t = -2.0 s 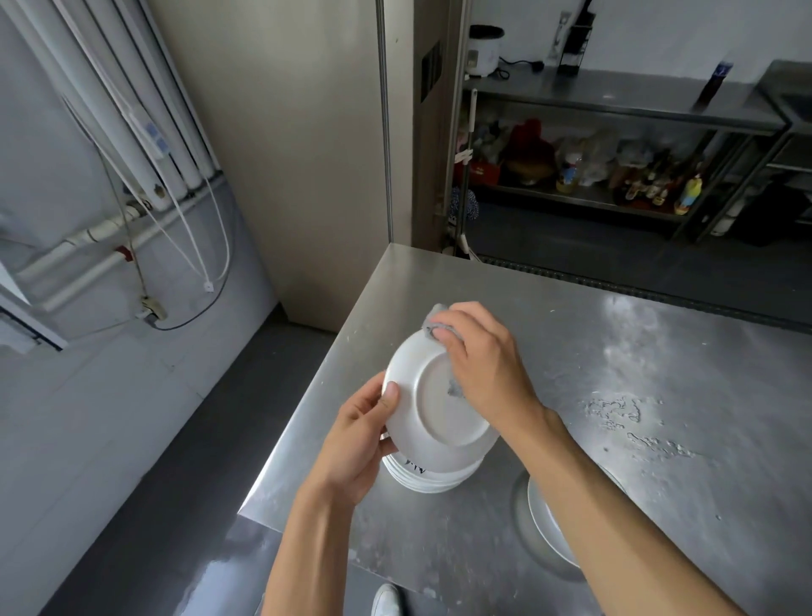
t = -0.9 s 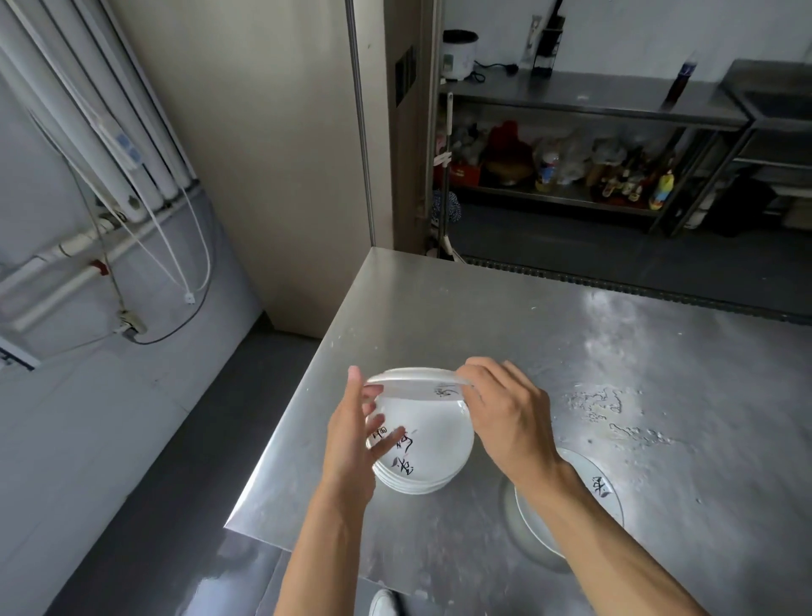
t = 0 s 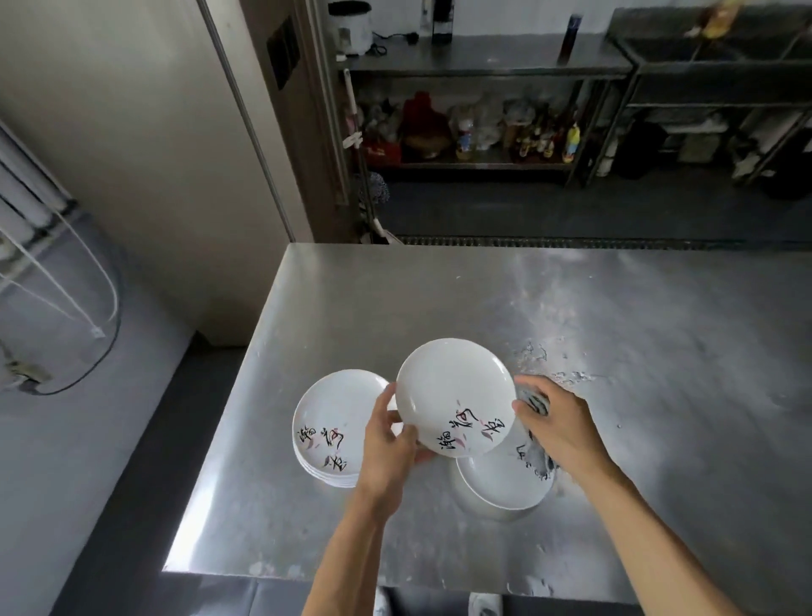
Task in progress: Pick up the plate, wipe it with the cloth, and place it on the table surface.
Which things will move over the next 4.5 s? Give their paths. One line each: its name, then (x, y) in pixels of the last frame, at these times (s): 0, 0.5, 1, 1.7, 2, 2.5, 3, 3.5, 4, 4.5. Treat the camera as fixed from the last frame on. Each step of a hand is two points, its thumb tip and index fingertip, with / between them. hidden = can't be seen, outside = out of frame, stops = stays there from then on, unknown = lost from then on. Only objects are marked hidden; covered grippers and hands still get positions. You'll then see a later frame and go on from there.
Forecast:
white plate with black calligraphy: (455, 398) (520, 456) (505, 461) stops
gray cloth: (537, 422) (590, 488) (564, 495) (557, 464) (493, 422) (343, 419) (344, 422) (347, 419) (348, 414) (358, 380)
left hand: (413, 428)/(401, 381) (480, 484)/(477, 434) (462, 485)/(470, 441) (464, 454)/(471, 427) (441, 404)/(450, 391) (295, 440)/(286, 414) (310, 442)/(304, 433) (306, 445)/(302, 435) (296, 435)/(294, 420) (299, 444)/(293, 432)
right hand: (511, 403)/(508, 379) (573, 471)/(571, 451) (554, 477)/(548, 462) (543, 444)/(545, 433) (478, 408)/(484, 399) (352, 430)/(345, 386) (345, 427)/(352, 404) (348, 426)/(355, 401) (348, 423)/(355, 397) (378, 402)/(364, 382)

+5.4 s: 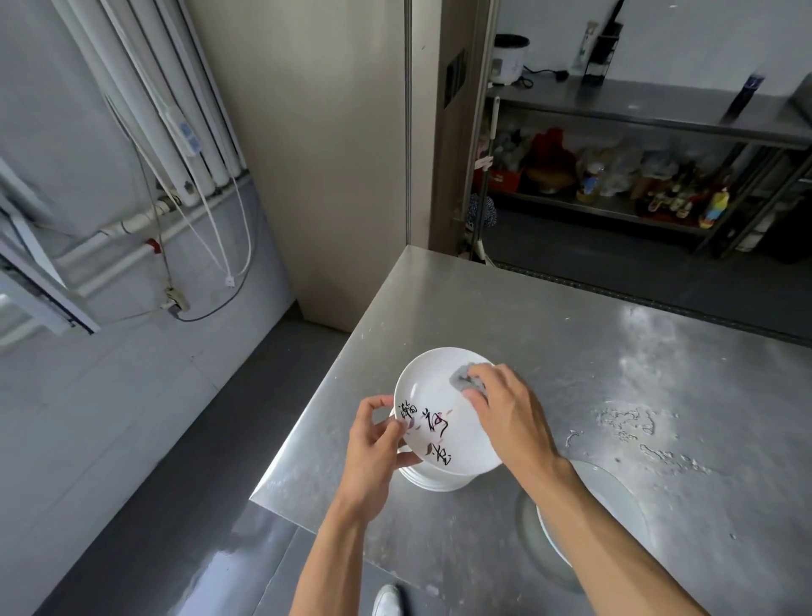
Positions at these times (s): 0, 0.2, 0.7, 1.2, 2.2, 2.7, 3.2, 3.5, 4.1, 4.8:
white plate with black calligraphy: (452, 411) (455, 411) (431, 383) (423, 392) (393, 384) (445, 395) (405, 368) (406, 372) (424, 361) (445, 386)
gray cloth: (467, 378) (469, 362) (405, 407) (462, 368) (426, 387) (425, 352) (397, 394) (472, 355) (489, 382) (515, 422)
left hand: (404, 422)/(402, 407) (406, 418)/(406, 406) (383, 403)/(382, 388) (377, 407)/(370, 371) (353, 405)/(347, 369) (393, 401)/(388, 361) (362, 393)/(357, 353) (358, 387)/(353, 347) (377, 381)/(370, 356) (414, 409)/(426, 403)
right hand: (472, 394)/(473, 381) (476, 373)/(472, 371) (417, 410)/(414, 407) (470, 376)/(470, 376) (432, 394)/(429, 393) (429, 356)/(435, 367) (405, 395)/(402, 400) (484, 364)/(480, 377) (474, 388)/(470, 392) (475, 360)/(468, 348)

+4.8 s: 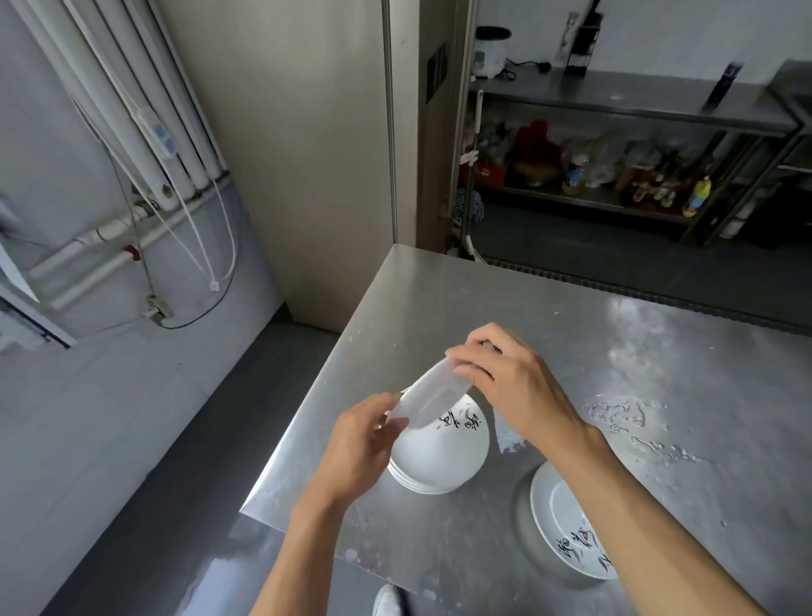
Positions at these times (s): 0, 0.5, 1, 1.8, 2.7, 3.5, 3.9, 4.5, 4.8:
white plate with black calligraphy: (434, 391) (419, 383) (422, 391) (405, 397) (389, 392) (391, 374) (358, 348) (391, 345) (387, 347)
gray cloth: (505, 425) (452, 379) (451, 364) (461, 399) (461, 404) (391, 418) (394, 404) (473, 361) (464, 363)
left hand: (403, 415)/(415, 409) (400, 407)/(399, 384) (402, 415)/(398, 392) (380, 423)/(381, 399) (357, 419)/(360, 392) (373, 390)/(379, 377) (326, 378)/(333, 356) (349, 374)/(356, 353) (349, 377)/(356, 354)
right hand: (463, 364)/(456, 351) (433, 389)/(430, 361) (448, 368)/(453, 337) (449, 377)/(450, 369) (457, 377)/(453, 370) (379, 384)/(364, 377) (425, 413)/(386, 397) (478, 333)/(471, 325) (469, 335)/(464, 321)

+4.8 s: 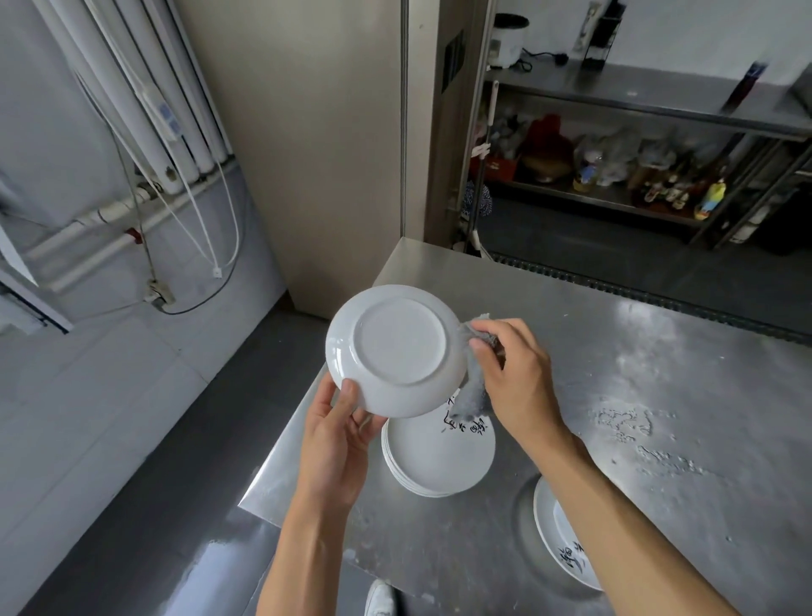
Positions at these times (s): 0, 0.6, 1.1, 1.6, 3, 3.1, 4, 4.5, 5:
white plate with black calligraphy: (397, 351) (426, 375) (373, 352) (409, 380) (406, 374) (423, 381) (519, 427) (611, 520) (596, 531)
gray cloth: (477, 370) (417, 361) (405, 398) (462, 340) (476, 461) (477, 461) (592, 479) (677, 586) (654, 604)
left hand: (358, 380)/(365, 355) (402, 388)/(413, 370) (337, 380)/(342, 360) (378, 405)/(382, 383) (361, 392)/(370, 374) (382, 397)/(394, 382) (447, 442)/(484, 413) (546, 507)/(573, 471) (537, 511)/(559, 479)
right hand: (483, 340)/(478, 326) (416, 341)/(405, 326) (423, 401)/(393, 392) (468, 345)/(457, 335) (472, 421)/(462, 391) (472, 416)/(468, 396) (575, 414)/(580, 431) (676, 536)/(666, 528) (655, 566)/(651, 557)

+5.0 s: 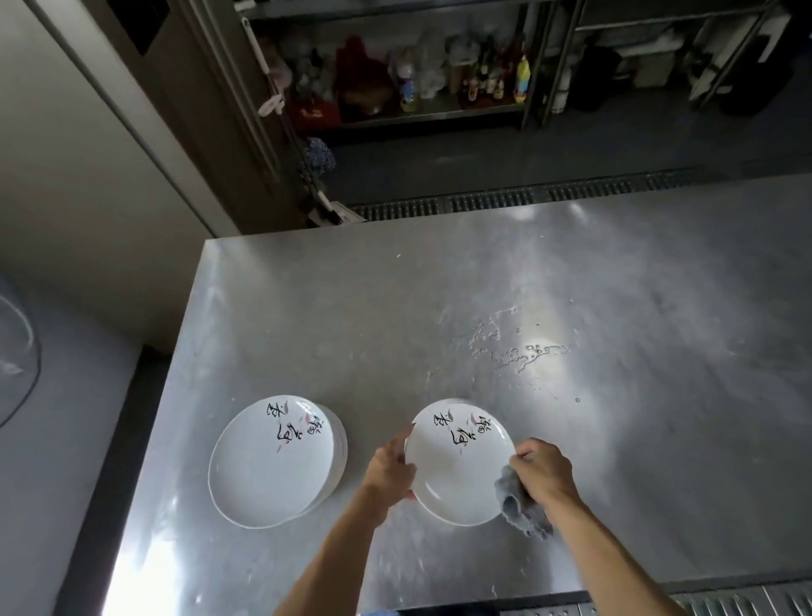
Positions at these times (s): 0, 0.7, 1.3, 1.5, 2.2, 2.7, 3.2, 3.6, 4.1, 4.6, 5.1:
gray cloth: (520, 502) (509, 482) (299, 437) (221, 470) (163, 495) (190, 459) (202, 439) (176, 467) (228, 463) (277, 456) (283, 455)
left hand: (405, 473)/(420, 429) (404, 462)/(418, 432) (285, 426)/(290, 403) (201, 464)/(198, 415) (137, 497)/(138, 458) (154, 463)/(137, 475) (161, 451)/(167, 427) (166, 461)/(172, 440) (207, 464)/(212, 459) (216, 497)/(223, 473) (217, 505)/(226, 483)
right hand: (516, 466)/(509, 461) (504, 433)/(504, 436) (291, 406)/(302, 369) (218, 454)/(221, 431) (179, 493)/(201, 469) (196, 436)/(214, 428) (202, 414)/(212, 394) (205, 463)/(186, 408) (231, 478)/(226, 464) (280, 475)/(281, 452) (288, 472)/(286, 454)

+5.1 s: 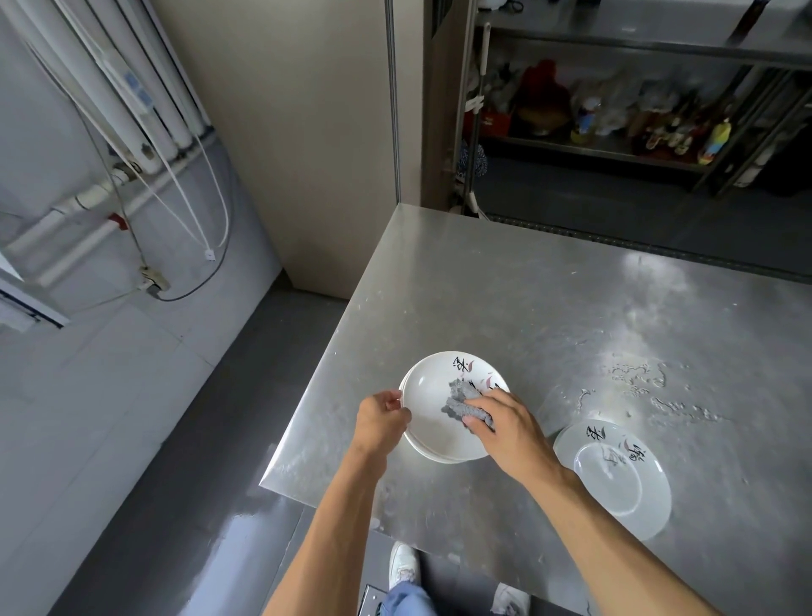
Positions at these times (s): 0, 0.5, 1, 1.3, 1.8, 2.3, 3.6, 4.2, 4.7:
white plate with black calligraphy: (454, 406) (455, 406) (456, 402) (453, 405) (462, 392) (428, 376) (462, 371) (414, 364) (472, 379)
gray cloth: (467, 404) (466, 404) (466, 402) (461, 402) (435, 365) (454, 358) (453, 323) (437, 382) (433, 342)
left hand: (404, 420)/(411, 406) (402, 414)/(409, 399) (413, 417)/(412, 389) (413, 420)/(410, 392) (415, 410)/(412, 374) (381, 402)/(379, 365) (415, 396)/(410, 340) (368, 399)/(358, 351) (414, 405)/(413, 347)
right hand: (470, 420)/(467, 404) (470, 419)/(467, 403) (464, 422)/(464, 401) (468, 426)/(463, 404) (434, 393)/(433, 369) (469, 385)/(455, 352) (456, 334)/(450, 311) (455, 388)/(433, 379) (452, 352)/(429, 334)

